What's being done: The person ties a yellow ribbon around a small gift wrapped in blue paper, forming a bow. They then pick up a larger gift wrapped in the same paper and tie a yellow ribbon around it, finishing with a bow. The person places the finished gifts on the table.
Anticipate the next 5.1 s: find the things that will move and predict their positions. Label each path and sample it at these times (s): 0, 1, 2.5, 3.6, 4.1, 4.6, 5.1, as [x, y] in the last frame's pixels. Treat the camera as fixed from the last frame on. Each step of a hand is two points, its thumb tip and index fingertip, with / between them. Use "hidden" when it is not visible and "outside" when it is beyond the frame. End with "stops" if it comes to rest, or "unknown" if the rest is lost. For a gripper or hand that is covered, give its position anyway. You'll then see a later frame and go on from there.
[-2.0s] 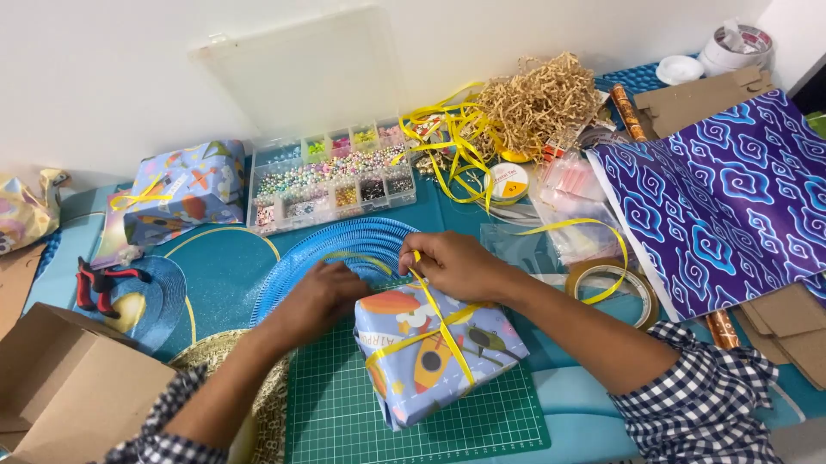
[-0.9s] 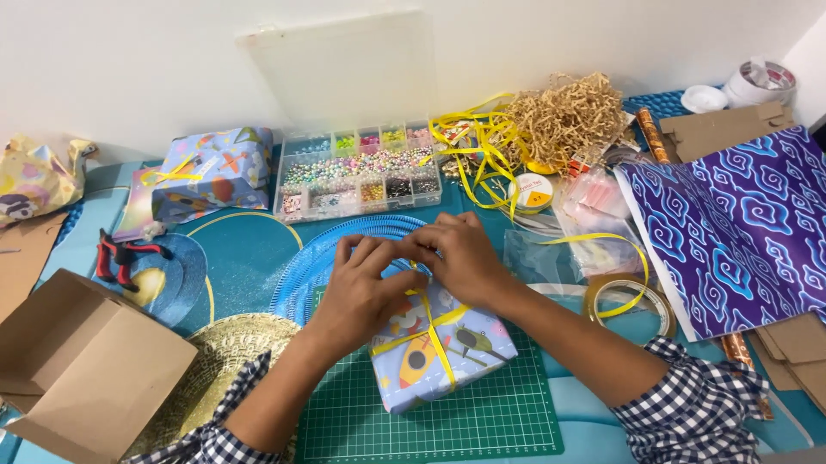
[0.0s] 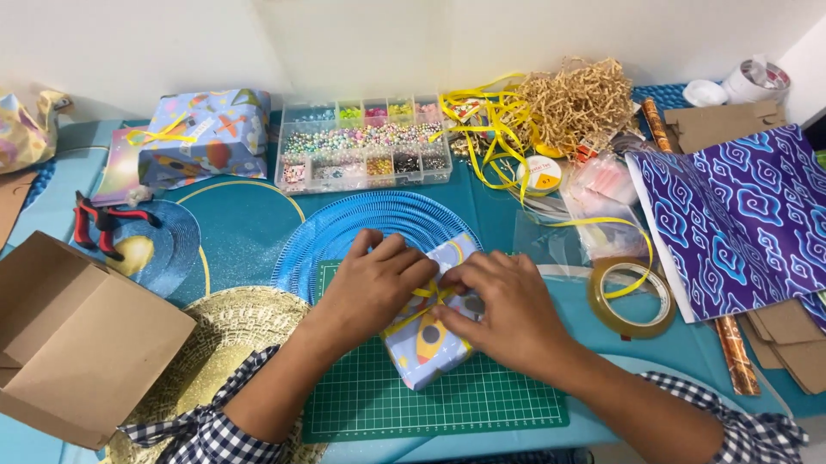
small gift in blue rocket-print paper: [429, 309] [438, 305] [444, 293] [442, 292] stops
length of yellow ribbon: [432, 300] [440, 291] [449, 277] [457, 276] [455, 275] [450, 271] [445, 269]
left hand: [434, 283]/[427, 275] [432, 285]/[428, 275] [419, 275]/[430, 261] [442, 287]/[442, 274] [435, 280]/[441, 274] stops
right hand: [436, 309]/[444, 288] [448, 284]/[449, 282] [454, 271]/[455, 273] [465, 265]/[468, 271] [459, 263]/[460, 266] [446, 265]/[457, 263] [445, 286]/[451, 274]

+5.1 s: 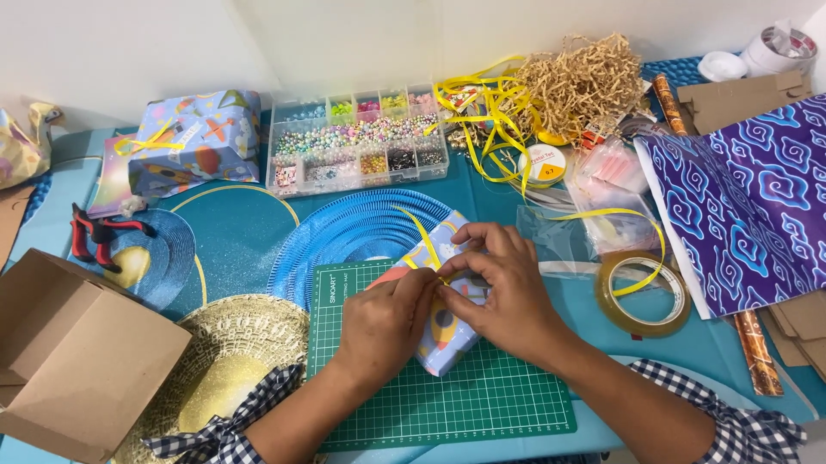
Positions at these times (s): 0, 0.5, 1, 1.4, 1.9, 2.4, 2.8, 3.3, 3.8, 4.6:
length of yellow ribbon: [439, 273] [438, 275] [436, 273] [439, 270] [436, 272] [436, 276] [436, 274] [430, 279] [439, 272] [424, 281]
left hand: [430, 279]/[431, 278] [427, 273]/[434, 272] [424, 268]/[434, 271] [432, 268]/[438, 266] [430, 271]/[437, 264] [432, 265]/[436, 265] [428, 258]/[433, 265] [422, 264]/[425, 277] [431, 255]/[432, 262] [406, 268]/[408, 274]
right hand: [439, 291]/[445, 278] [448, 281]/[449, 277] [448, 281]/[449, 279] [451, 285]/[449, 265] [443, 272]/[450, 272] [448, 270]/[451, 274] [446, 273]/[452, 265] [433, 281]/[443, 274] [454, 283]/[458, 281] [484, 241]/[451, 273]

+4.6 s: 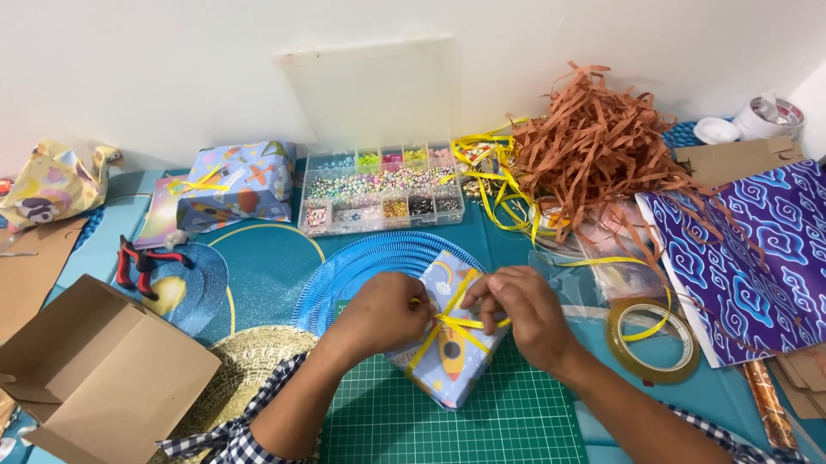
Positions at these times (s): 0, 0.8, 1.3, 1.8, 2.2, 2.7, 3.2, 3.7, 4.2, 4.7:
small gift in blue rocket-print paper: [445, 329] [443, 330] [441, 327] [442, 327] [452, 321] [452, 315] [454, 318] stops
length of yellow ribbon: [443, 318] [448, 317] [445, 314] [442, 315] [449, 309] [453, 305] [455, 310] stops
left hand: [425, 305]/[426, 311] [436, 298]/[440, 309] [438, 294]/[431, 300] [431, 293]/[428, 277] [414, 308]/[423, 297] [425, 294]/[418, 293] [430, 313]/[444, 302] [432, 316]/[446, 293] [449, 304]/[455, 299] [448, 300]/[456, 298]
right hand: [500, 281]/[468, 311] [455, 320]/[463, 323] [456, 323]/[465, 327] [465, 336]/[459, 328] [472, 300]/[461, 288] [491, 313]/[480, 309] [487, 312]/[491, 306] [489, 290]/[484, 295] [548, 352]/[533, 304] [489, 318]/[493, 316]

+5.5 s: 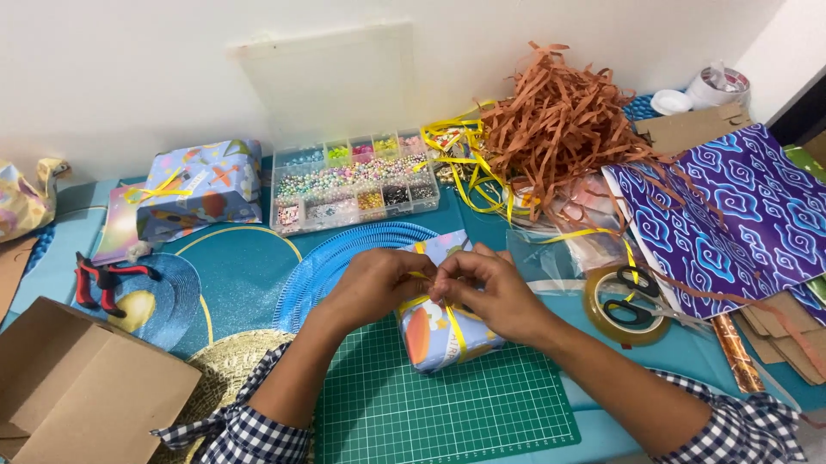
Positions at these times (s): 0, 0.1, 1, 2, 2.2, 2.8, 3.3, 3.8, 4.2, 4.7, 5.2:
left hand: [432, 286]/[440, 278] [433, 286]/[439, 273] [434, 290]/[436, 281] [419, 278]/[420, 266] [422, 279]/[420, 267] [433, 282]/[439, 286] [446, 287]/[451, 278] [454, 276]/[453, 269] [451, 275]/[444, 273] [445, 275]/[409, 252] [447, 284]/[440, 277]
right hand: [433, 285]/[435, 292] [433, 280]/[438, 287] [435, 281]/[427, 283] [444, 267]/[443, 285] [443, 268]/[443, 287] [443, 263]/[441, 281] [452, 265]/[443, 274] [459, 262]/[447, 272] [456, 269]/[445, 280] [441, 269]/[442, 287] [451, 266]/[447, 281]

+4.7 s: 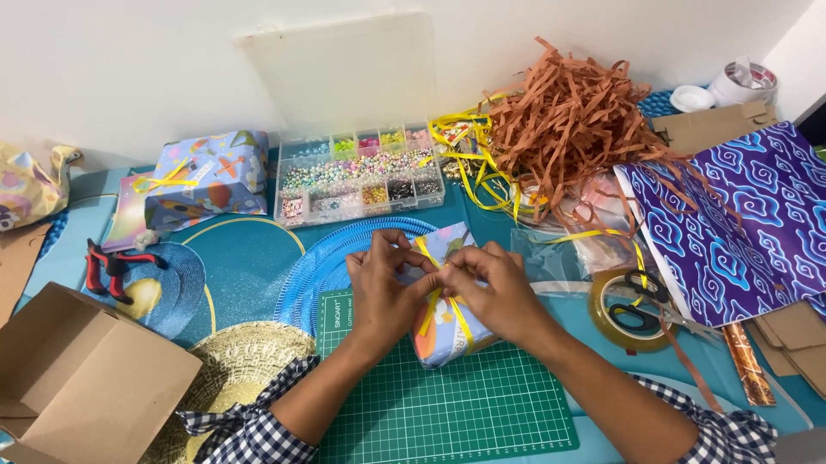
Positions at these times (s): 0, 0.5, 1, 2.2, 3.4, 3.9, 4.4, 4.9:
left hand: [446, 273]/[410, 249] [447, 283]/[441, 275] [445, 277]/[443, 277] [441, 275]/[436, 276] [444, 274]/[444, 276] [441, 274]/[445, 277] [442, 274]/[445, 278] [429, 270]/[433, 273]
right hand: [442, 267]/[443, 285] [452, 264]/[448, 279] [447, 264]/[447, 276] [447, 284]/[438, 277] [456, 298]/[453, 288] [450, 283]/[446, 266] [459, 277]/[450, 275] [477, 279]/[486, 287]

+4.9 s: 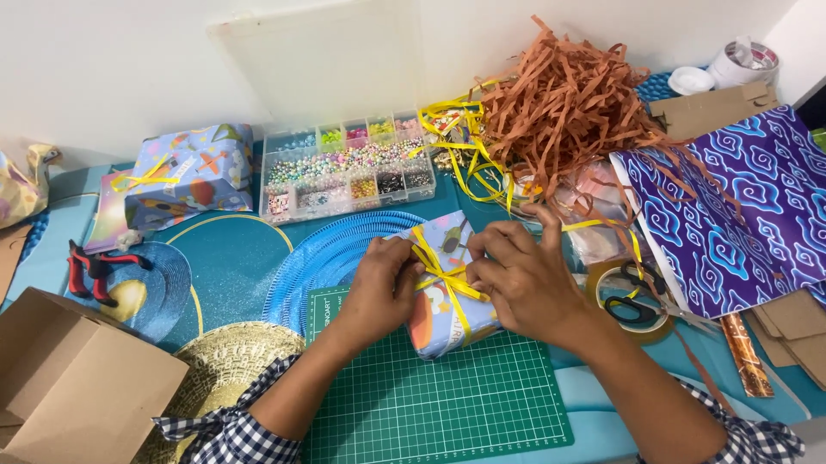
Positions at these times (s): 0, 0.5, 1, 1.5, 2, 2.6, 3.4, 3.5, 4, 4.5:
left hand: [421, 265]/[425, 268] [416, 253]/[424, 251] [409, 250]/[426, 222] [462, 326]/[444, 289] [430, 329]/[424, 241] [417, 303]/[416, 303] [426, 263]/[440, 255] [427, 261]/[433, 256] [417, 292]/[413, 294] [423, 310]/[426, 306]
right hand: [470, 274]/[479, 282] [470, 293]/[481, 289] [483, 276]/[487, 249] [470, 306]/[472, 297] [432, 319]/[453, 306] [460, 291]/[458, 282] [445, 260]/[452, 260] [450, 261]/[454, 259] [456, 279]/[453, 273] [448, 298]/[452, 293]

